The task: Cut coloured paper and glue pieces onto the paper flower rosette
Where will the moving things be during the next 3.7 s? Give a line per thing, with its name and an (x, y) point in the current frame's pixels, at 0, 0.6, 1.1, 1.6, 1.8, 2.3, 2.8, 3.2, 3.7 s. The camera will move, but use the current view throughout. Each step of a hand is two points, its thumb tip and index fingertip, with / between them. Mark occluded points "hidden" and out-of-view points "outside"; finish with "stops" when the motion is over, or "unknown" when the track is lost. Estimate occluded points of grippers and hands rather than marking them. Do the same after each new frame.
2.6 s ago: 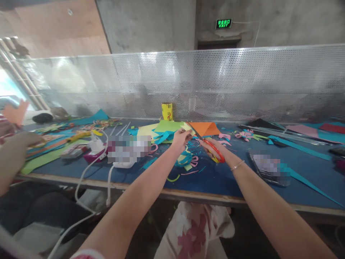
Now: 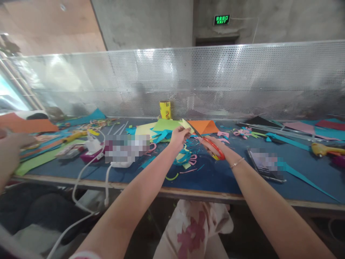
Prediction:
small pale yellow paper strip: (186, 125) (186, 125) (190, 127) (190, 128) (190, 128) (191, 128) (193, 130) (196, 133) (198, 131)
left hand: (192, 129)/(185, 131) (192, 129)/(185, 131) (194, 130)/(191, 130) (194, 128)/(191, 131) (195, 128)/(190, 132) (194, 129)/(189, 133) (193, 131)/(193, 134) (193, 133)/(199, 131) (198, 135)/(199, 130)
right hand: (198, 140)/(205, 146) (198, 141)/(204, 146) (202, 133)/(205, 141) (198, 138)/(199, 143) (198, 138)/(199, 143) unknown

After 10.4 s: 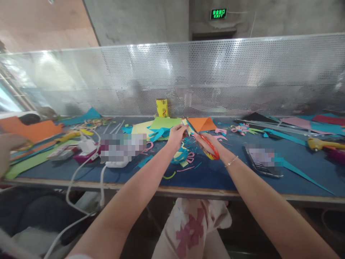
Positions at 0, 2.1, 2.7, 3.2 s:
red and yellow handled scissors: (204, 143) hidden (211, 135) hidden
small pale yellow paper strip: (187, 126) (192, 130) (197, 137) (197, 136)
left hand: (189, 126)/(186, 131) (195, 131)/(190, 134) (199, 138)/(197, 141) (199, 138)/(194, 141)

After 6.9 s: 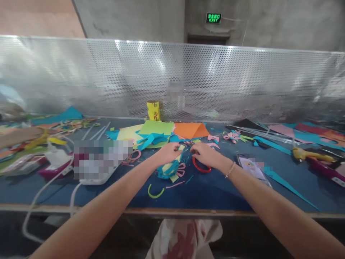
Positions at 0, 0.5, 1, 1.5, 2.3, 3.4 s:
small pale yellow paper strip: (181, 148) (178, 146) (178, 144) (182, 141) (187, 142) (186, 144)
left hand: (183, 152)/(176, 153) (181, 144)/(181, 144) (182, 146)/(182, 147) (184, 146)/(184, 147) (188, 152)/(187, 148) (186, 155)/(188, 149)
right hand: (193, 156)/(191, 155) (188, 155)/(190, 157) (193, 144)/(194, 148) (185, 151)/(186, 152) (188, 150)/(188, 151) (188, 147)/(189, 150)

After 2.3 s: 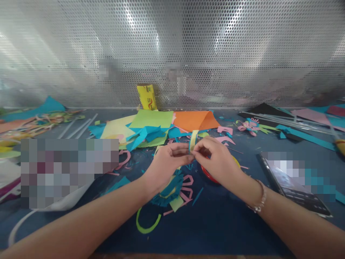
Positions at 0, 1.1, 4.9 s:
small pale yellow paper strip: (193, 141) (193, 144) (199, 159)
yellow hot glue gun: (341, 146) (341, 146) (291, 150)
left hand: (196, 159)/(193, 150) (193, 162)/(195, 152) (207, 172)/(200, 171)
right hand: (195, 152)/(196, 155) (195, 149)/(197, 153) (318, 189)/(343, 178)

